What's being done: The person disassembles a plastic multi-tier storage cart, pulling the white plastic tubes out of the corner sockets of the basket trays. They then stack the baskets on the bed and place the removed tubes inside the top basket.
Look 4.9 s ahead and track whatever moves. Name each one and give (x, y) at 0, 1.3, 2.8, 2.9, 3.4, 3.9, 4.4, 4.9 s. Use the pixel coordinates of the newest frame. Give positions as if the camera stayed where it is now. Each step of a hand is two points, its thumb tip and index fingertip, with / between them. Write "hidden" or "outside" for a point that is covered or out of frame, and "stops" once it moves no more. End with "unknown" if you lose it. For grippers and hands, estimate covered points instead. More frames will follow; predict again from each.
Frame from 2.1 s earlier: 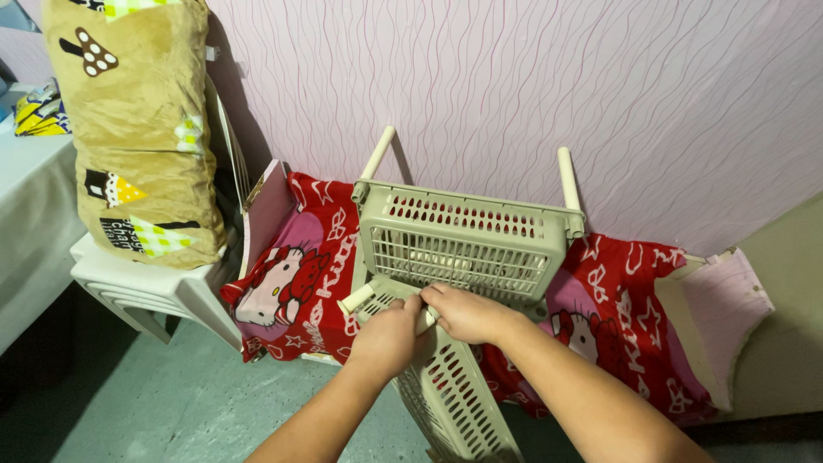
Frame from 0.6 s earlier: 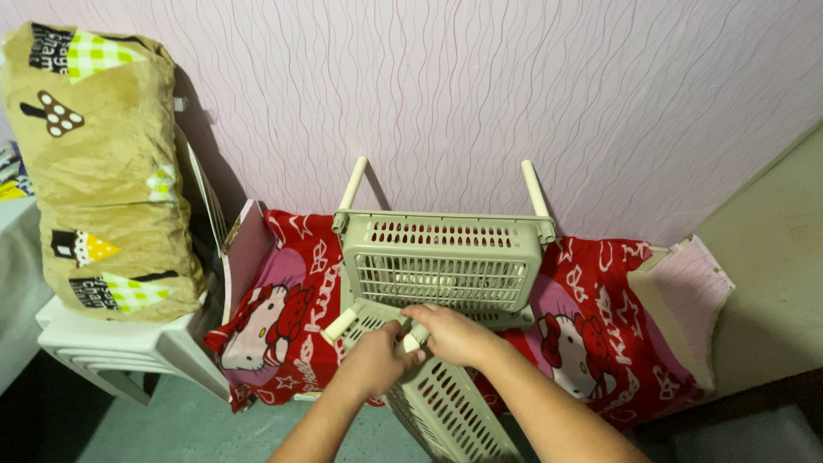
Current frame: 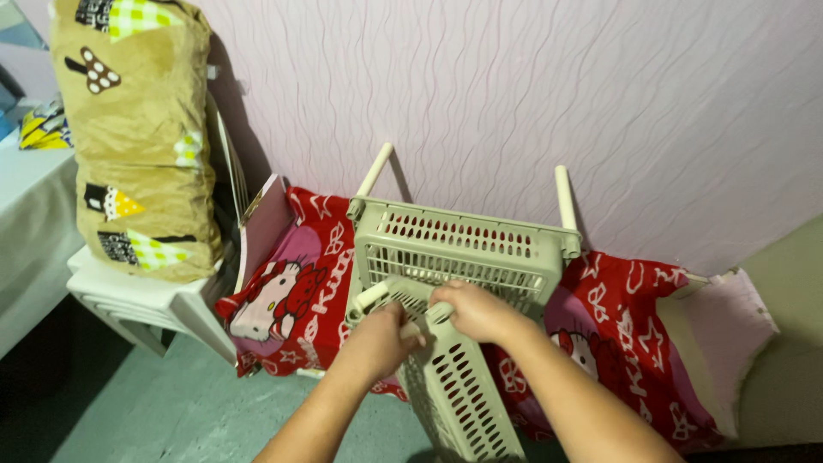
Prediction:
gray-green slotted basket tray: (453, 373) (410, 295) (393, 272) (393, 271) (392, 276) (399, 301) (397, 305) (391, 307)
gray-green basket tray with long white tubes: (460, 255) (452, 234) (456, 229) (456, 228) (461, 232) (459, 253) stops
short white flanged tube: (410, 333) (339, 210) (352, 206) (352, 205) (352, 221) (348, 245) stops
short white flanged tube: (370, 296) (329, 273) hidden hidden (319, 255) (327, 278) (329, 269) (329, 261)
short white flanged tube: hidden hidden hidden hidden hidden (387, 364) (383, 368) (363, 371)
short white flanged tube: hidden hidden hidden hidden hidden (468, 347) (465, 358) (448, 374)
left hand: (419, 338)/(399, 322) (347, 210)/(338, 206) (361, 204)/(343, 205) (363, 205)/(346, 211) (354, 211)/(342, 228) (335, 269)/(319, 271) (332, 267)/(321, 270) (339, 265)/(320, 262)
right hand: (458, 315)/(431, 304) (437, 250)/(413, 254) (431, 226)/(412, 230) (431, 224)/(413, 228) (432, 226)/(413, 231) (435, 235)/(412, 239) (442, 246)/(418, 246) (455, 253)/(430, 253)

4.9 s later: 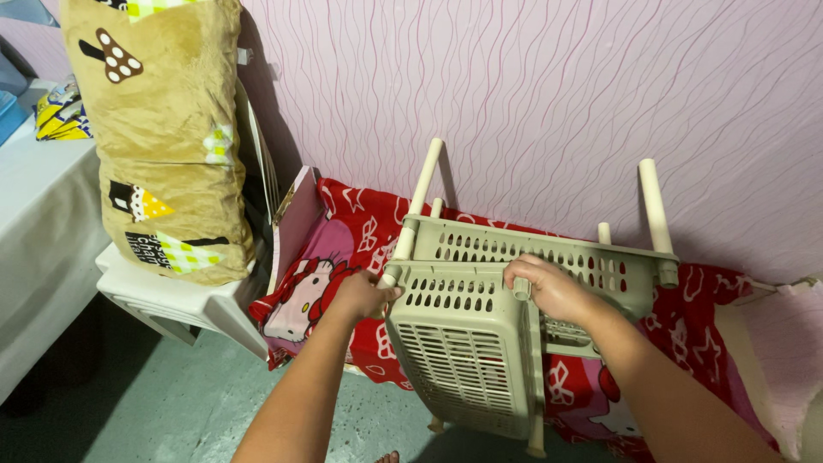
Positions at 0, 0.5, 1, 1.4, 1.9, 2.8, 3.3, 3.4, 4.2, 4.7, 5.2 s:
gray-green slotted basket tray: (463, 347) (486, 363) (530, 397) (565, 418) (606, 438) (598, 434) (608, 425) (610, 422) (627, 423) (617, 419) (636, 424)
short white flanged tube: (386, 286) (404, 292) (444, 306) (475, 317) (509, 327) (484, 333) (487, 346) (491, 346) (578, 330) (668, 313) (676, 314)
short white flanged tube: (436, 423) (457, 453) outside outside outside outside outside outside outside outside outside
short white flanged tube: (536, 435) outside hidden hidden hidden outside outside outside outside hidden hidden
left hand: (399, 292)/(374, 285) (409, 292)/(401, 296) (460, 315)/(440, 312) (486, 326)/(470, 322) (528, 349)/(505, 330) (503, 348)/(483, 336) (501, 330)/(510, 342) (507, 328)/(514, 342) (605, 329)/(581, 317) (691, 307)/(679, 295) (703, 313)/(672, 296)
right hand: (541, 291)/(513, 290) (565, 307)/(535, 303) (619, 334)/(590, 328) (664, 364)/(635, 356) (714, 395)/(684, 384) (668, 380)/(649, 374) (685, 373)/(666, 368) (693, 371)/(669, 365) (678, 363)/(654, 356) (665, 362)/(632, 341) (692, 371)/(665, 356)

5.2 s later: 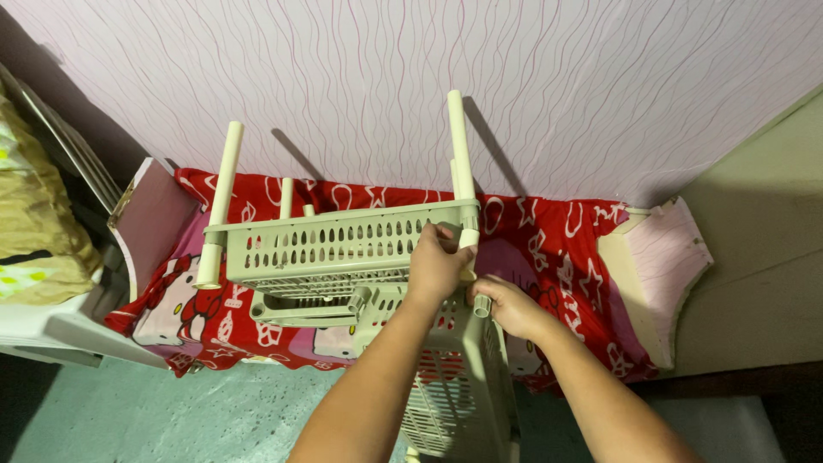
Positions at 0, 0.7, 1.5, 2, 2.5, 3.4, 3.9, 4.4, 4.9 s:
gray-green slotted basket tray: (444, 370) (471, 365) (476, 365) (446, 355) (425, 378) (336, 349) (327, 300) (323, 290) (329, 276)
gray-green basket tray with long white tubes: (345, 250) (348, 234) (354, 228) (202, 259) stops
short white flanged tube: (468, 253) (488, 208) (491, 194) (414, 318) stops
short white flanged tube: (411, 455) hidden hidden (445, 447) (368, 451) (206, 460) (183, 379) (178, 369) (185, 359)
short white flanged tube: hidden hidden hidden hidden hidden outside outside outside (267, 451)
left hand: (472, 249)/(448, 237) (485, 220)/(462, 203) (489, 208)/(464, 191) (353, 283)/(344, 283) (328, 289)/(309, 282) (221, 341)/(231, 340) (196, 394)/(182, 367) (175, 365)/(161, 370) (164, 349)/(170, 368)
right hand: (497, 308)/(471, 298) (478, 282)/(470, 237) (481, 278)/(467, 242) (481, 282)/(468, 246) (472, 317)/(465, 285) (447, 277)/(447, 259) (462, 255)/(457, 236) (462, 239)/(454, 226) (460, 228)/(454, 212)

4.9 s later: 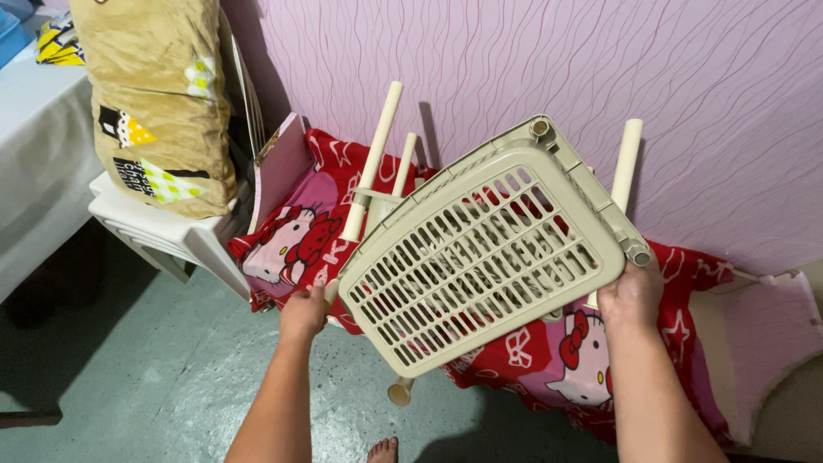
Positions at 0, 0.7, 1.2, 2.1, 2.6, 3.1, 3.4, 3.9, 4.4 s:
gray-green slotted basket tray: (482, 255) (479, 254) (486, 256) (497, 249) (505, 257) (507, 254) (499, 249) (516, 239) (508, 237)
short white flanged tube: (329, 293) (361, 370) (394, 395) (403, 371) (420, 383) (393, 361) (379, 343) (367, 305) (395, 286)
short white flanged tube: (401, 391) (397, 398) (409, 394) (398, 398) hidden hidden hidden (315, 308) (349, 296)
left hand: (319, 280)/(312, 297) (376, 382)/(369, 372) (408, 406)/(411, 389) (418, 388)/(416, 371) (415, 407)/(410, 370) (407, 381)/(376, 364) (398, 366)/(368, 366) (345, 316)/(353, 310) (376, 295)/(386, 284)
right hand: (627, 242)/(622, 226) (631, 245)/(625, 227) (640, 237)/(632, 227) (558, 247)/(546, 209) (541, 336)/(500, 261) (531, 323)/(508, 257) (524, 321)/(502, 255) (532, 313)/(518, 248) (640, 200)/(658, 185)

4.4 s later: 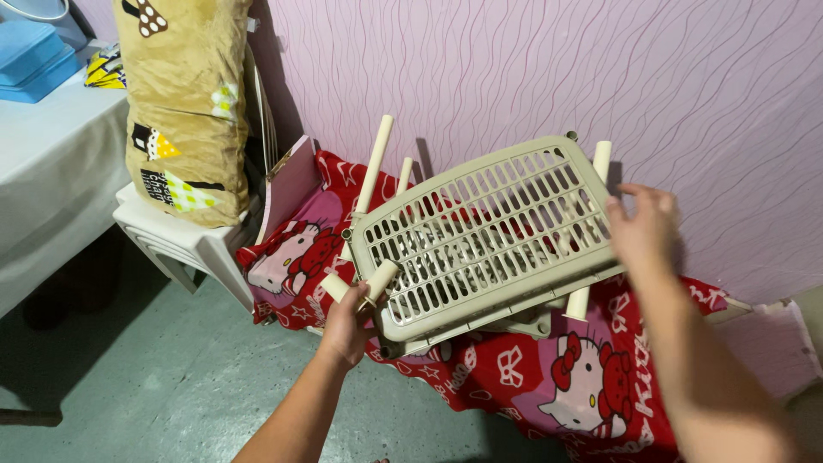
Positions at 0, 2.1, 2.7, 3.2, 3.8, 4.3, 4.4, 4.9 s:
gray-green slotted basket tray: (486, 242) hidden (649, 225) (632, 274) (607, 280) (534, 314) stops
gray-green basket tray with long white tubes: (476, 324) (476, 261) (470, 254) (466, 244) (463, 249) (454, 248) (454, 259) (446, 224)
short white flanged tube: (360, 234) (360, 234) (360, 234) (360, 234) (360, 234) (360, 234) (355, 234) (335, 199)
short white flanged tube: (577, 304) (577, 304) (577, 304) (577, 304) (577, 304) (577, 304) (559, 301) (579, 258)
short white flanged tube: (379, 282) (446, 228) (444, 229) (445, 225) (445, 229) (450, 229) (452, 223) (471, 182)
short white flanged tube: (337, 288) (409, 240) (408, 239) (408, 232) (409, 235) (413, 234) (415, 229) (428, 187)
left hand: (361, 287)/(373, 281) (432, 234)/(435, 224) (431, 235)/(438, 225) (431, 230)/(441, 222) (431, 234)/(441, 224) (436, 234)/(446, 226) (438, 227)/(448, 220) (451, 187)/(467, 180)

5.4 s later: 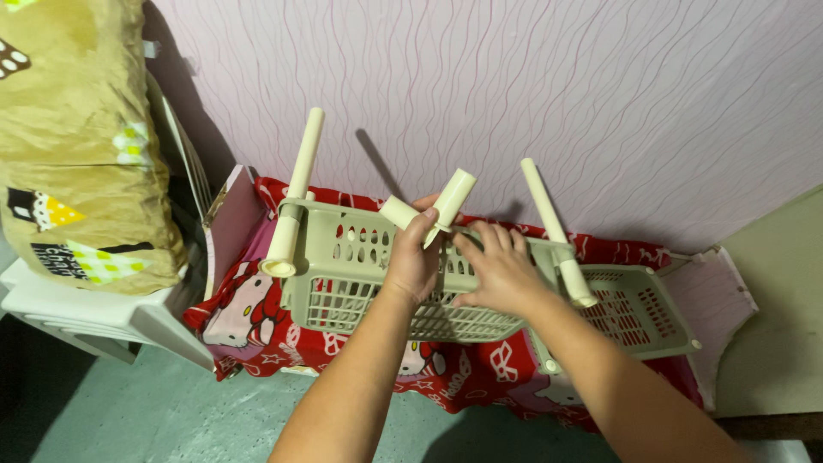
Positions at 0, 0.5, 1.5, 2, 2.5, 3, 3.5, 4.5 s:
gray-green basket tray with long white tubes: (424, 277) (444, 284) (473, 261) (477, 254) (471, 250) (467, 258) (460, 251) (373, 203)
short white flanged tube: (282, 247) (296, 198) (362, 125) (370, 115) (372, 105) (381, 110) (378, 84) hidden
short white flanged tube: (576, 284) (617, 279) hidden hidden hidden hidden hidden (548, 339)
short white flanged tube: (451, 199) (394, 224) (302, 222) (299, 255) (306, 242) (299, 246) (283, 218) (158, 142)
short white flanged tube: (400, 213) (341, 243) (264, 247) (271, 268) (282, 251) (267, 244) (265, 243) (373, 383)
left hand: (432, 212)/(445, 195) (381, 247)/(385, 223) (304, 252)/(282, 234) (301, 275)/(278, 260) (308, 257)/(294, 245) (290, 250)/(286, 238) (283, 249)/(256, 233) (365, 396)/(357, 381)
right hand: (458, 307)/(458, 236) (464, 288)/(463, 209) (516, 253)/(510, 196) (522, 254)/(516, 194) (519, 258)/(514, 197) (522, 276)/(518, 210) (506, 259)/(509, 201) (436, 229)/(454, 161)

